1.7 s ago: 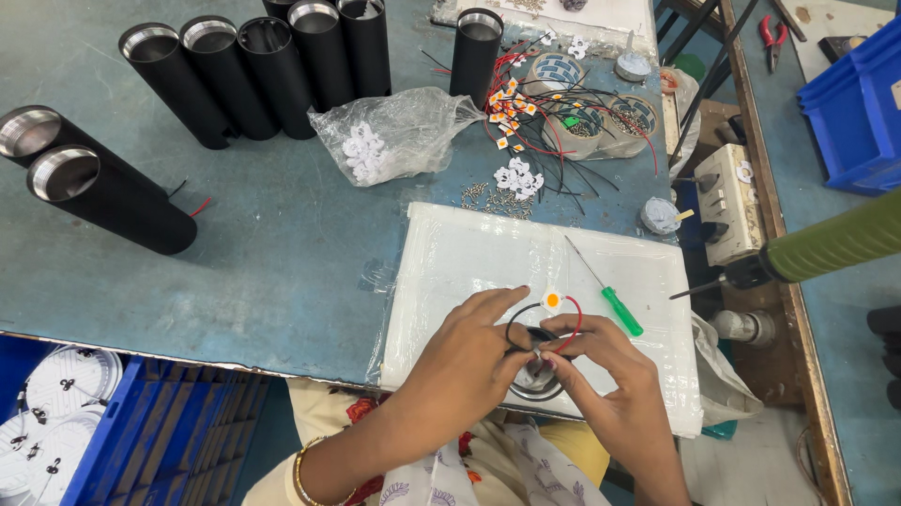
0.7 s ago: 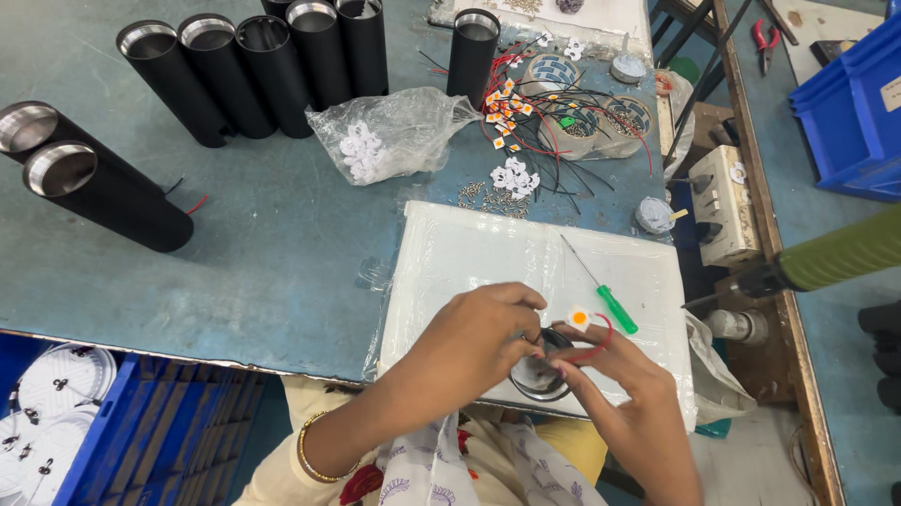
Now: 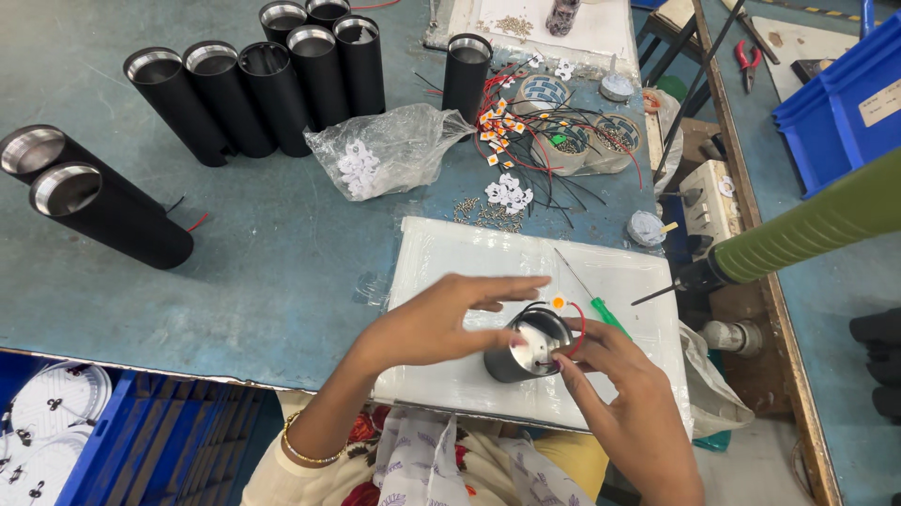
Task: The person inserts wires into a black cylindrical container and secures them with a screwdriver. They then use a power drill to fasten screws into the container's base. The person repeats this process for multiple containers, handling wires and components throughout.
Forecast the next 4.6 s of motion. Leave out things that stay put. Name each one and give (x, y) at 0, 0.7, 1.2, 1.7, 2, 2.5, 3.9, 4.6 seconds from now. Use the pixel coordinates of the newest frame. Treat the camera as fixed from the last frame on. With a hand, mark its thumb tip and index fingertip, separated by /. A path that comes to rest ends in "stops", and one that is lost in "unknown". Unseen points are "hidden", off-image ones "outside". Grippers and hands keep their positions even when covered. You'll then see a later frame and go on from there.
black cylindrical housing: (525, 349) (532, 365) (531, 363) (513, 362) stops
LED chip with red and black wires: (558, 302) (543, 338) (535, 328) (511, 321) (528, 334) (523, 334) (527, 322) (526, 323)
left hand: (517, 351)/(544, 279) (561, 407)/(523, 316) (520, 349)/(533, 312) (508, 338)/(506, 318) (517, 346)/(519, 331) (513, 338)/(516, 334) stops
right hand: (562, 367)/(566, 355) (571, 368)/(563, 355) (571, 357)/(570, 328) (540, 340)/(543, 327) (558, 349)/(565, 322) (537, 354)/(549, 350) (667, 228)/(670, 224) (674, 230)/(672, 229)

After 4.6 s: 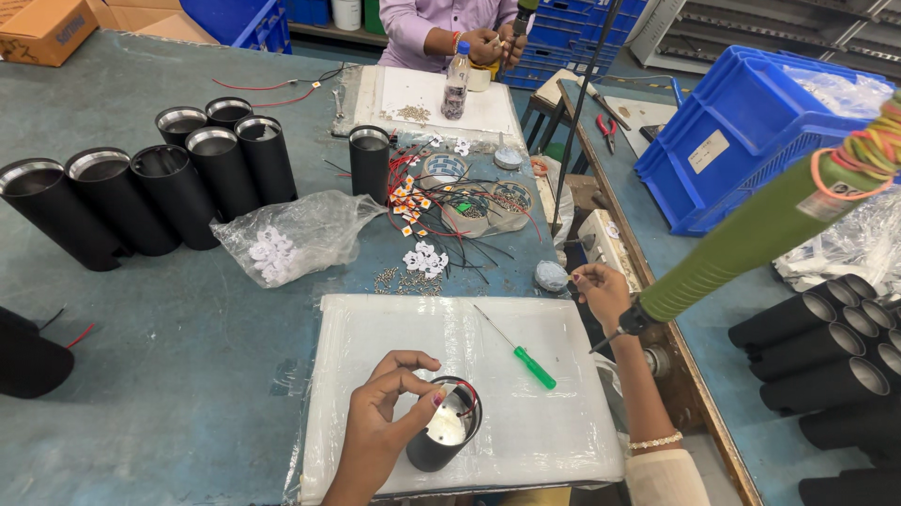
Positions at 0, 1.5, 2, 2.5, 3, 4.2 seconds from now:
small paste applicator stick: (570, 280) hidden (643, 375) (472, 396) (457, 393) (536, 293)
left hand: (439, 400)/(437, 403) (436, 405)/(441, 399) (434, 401)/(433, 404) (428, 394)/(435, 400) stops
right hand: (574, 277)/(573, 276) (626, 300)/(624, 295) (672, 388)/(672, 387) (492, 410)/(496, 404) (481, 420)/(475, 410) (551, 313)/(555, 306)

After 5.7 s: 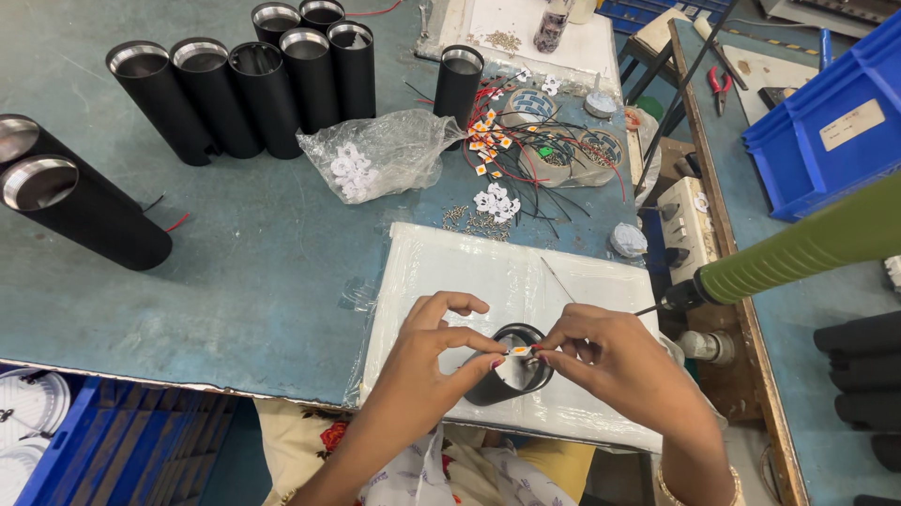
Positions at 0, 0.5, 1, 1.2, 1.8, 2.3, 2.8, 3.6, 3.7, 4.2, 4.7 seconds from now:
left hand: (495, 365)/(504, 350) (489, 337)/(483, 340) (508, 333)/(509, 318) (517, 340)/(519, 326) (491, 344)/(494, 332) (493, 353)/(500, 342) (511, 357)/(517, 343) (499, 357)/(500, 345) (501, 361)/(499, 348) (496, 367)/(501, 348) (510, 368)/(508, 351)
right hand: (544, 360)/(540, 346) (543, 358)/(539, 348) (545, 348)/(534, 338) (540, 350)/(541, 336) (539, 359)/(533, 345) (532, 358)/(528, 342) (553, 360)/(542, 345) (527, 358)/(536, 350) (530, 359)/(531, 354) (574, 390)/(538, 363) (550, 393)/(531, 374)

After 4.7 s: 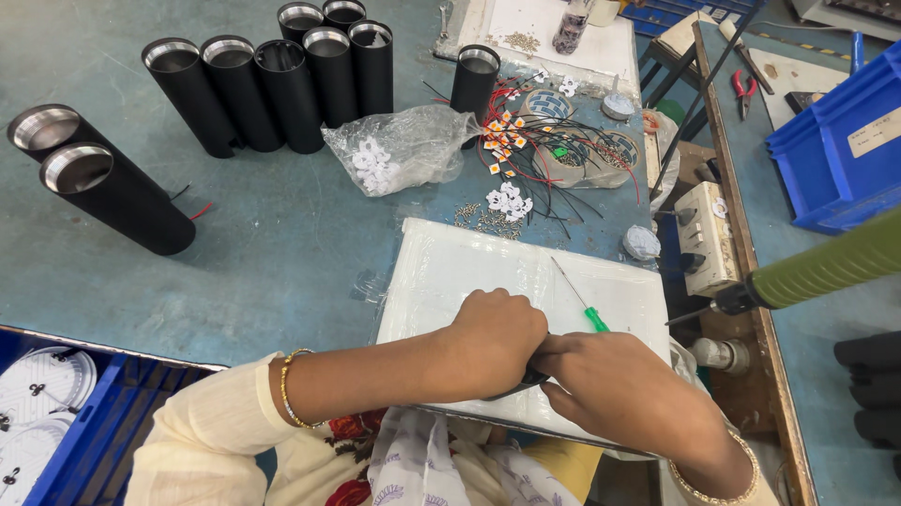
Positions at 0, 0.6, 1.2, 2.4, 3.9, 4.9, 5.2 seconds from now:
left hand: (518, 364)/(517, 347) (518, 367)/(516, 347) (523, 375)/(519, 359) (514, 367)/(511, 345) (495, 410)/(505, 364) (510, 405)/(517, 359) (509, 402)/(508, 358)
right hand: (557, 389)/(539, 371) (550, 393)/(534, 370) (545, 403)/(538, 380) (529, 411)/(521, 374) (504, 415)/(512, 357) (501, 416)/(502, 354) (502, 414)/(503, 352)

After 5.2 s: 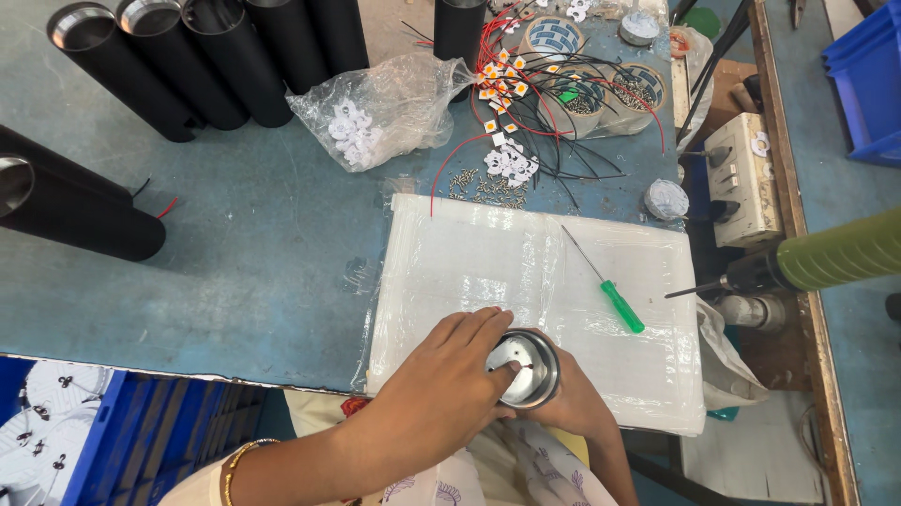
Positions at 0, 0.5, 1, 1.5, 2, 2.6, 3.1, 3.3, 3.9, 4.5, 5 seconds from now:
white plastic LED holder: hidden hidden (498, 170) (527, 157) (521, 383) (526, 380) (524, 374) stops
left hand: (508, 419)/(507, 366) (522, 442)/(524, 340) (522, 428)/(512, 322) (519, 424)/(504, 313) (519, 425)/(502, 312) (520, 436)/(517, 371) (507, 422)/(513, 383) (506, 423)/(516, 383) (499, 418)/(514, 381) (516, 431)/(516, 385) (505, 416)/(509, 384)
right hand: (507, 411)/(507, 339) (566, 285)/(549, 261) (499, 186)/(492, 162) (527, 175)/(537, 166) (515, 379)/(512, 363) (506, 417)/(513, 341) (496, 427)/(508, 343) (497, 422)/(511, 339) (498, 422)/(512, 341) (495, 420)/(510, 340) (494, 428)/(511, 342)

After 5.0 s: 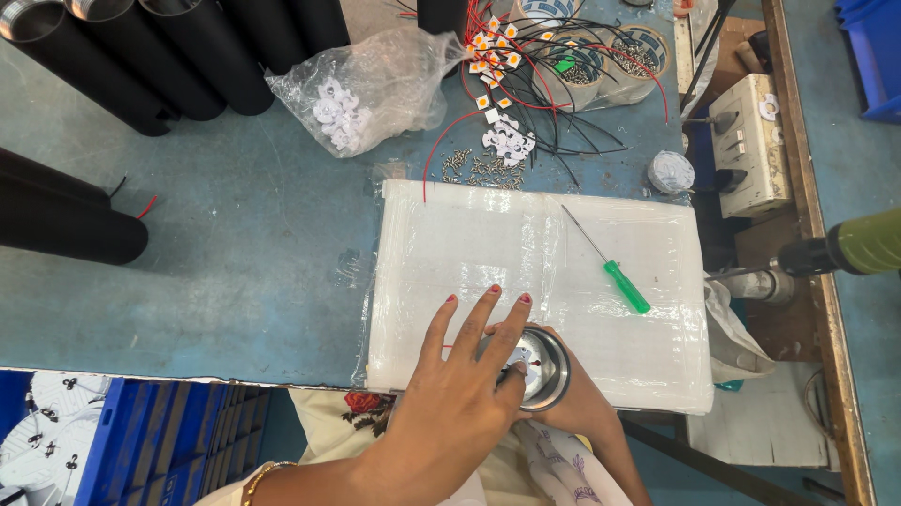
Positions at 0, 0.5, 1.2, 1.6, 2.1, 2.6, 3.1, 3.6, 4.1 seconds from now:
black cylindrical housing: (531, 368) (535, 365) (536, 365) (536, 373) (534, 374) (512, 382) stops
green electric screwdriver: (855, 245) (855, 245) (855, 245) (892, 184) (627, 8) (587, 17) (644, 9) (587, 38) (595, 33)
left hand: (507, 409)/(510, 375) (514, 416)/(511, 371) (511, 418)/(504, 384) (509, 423)/(499, 394) (519, 438)/(505, 399) (490, 389)/(499, 352) (455, 187)/(454, 174) (430, 176)/(435, 164) (433, 181)/(433, 164)
right hand: (498, 416)/(512, 327) (546, 262)/(532, 242) (582, 169)/(584, 154) outside (535, 36)/(553, 32) (505, 45)/(521, 44) (546, 45)/(560, 41) (504, 66)/(517, 67) (511, 60)/(524, 57)

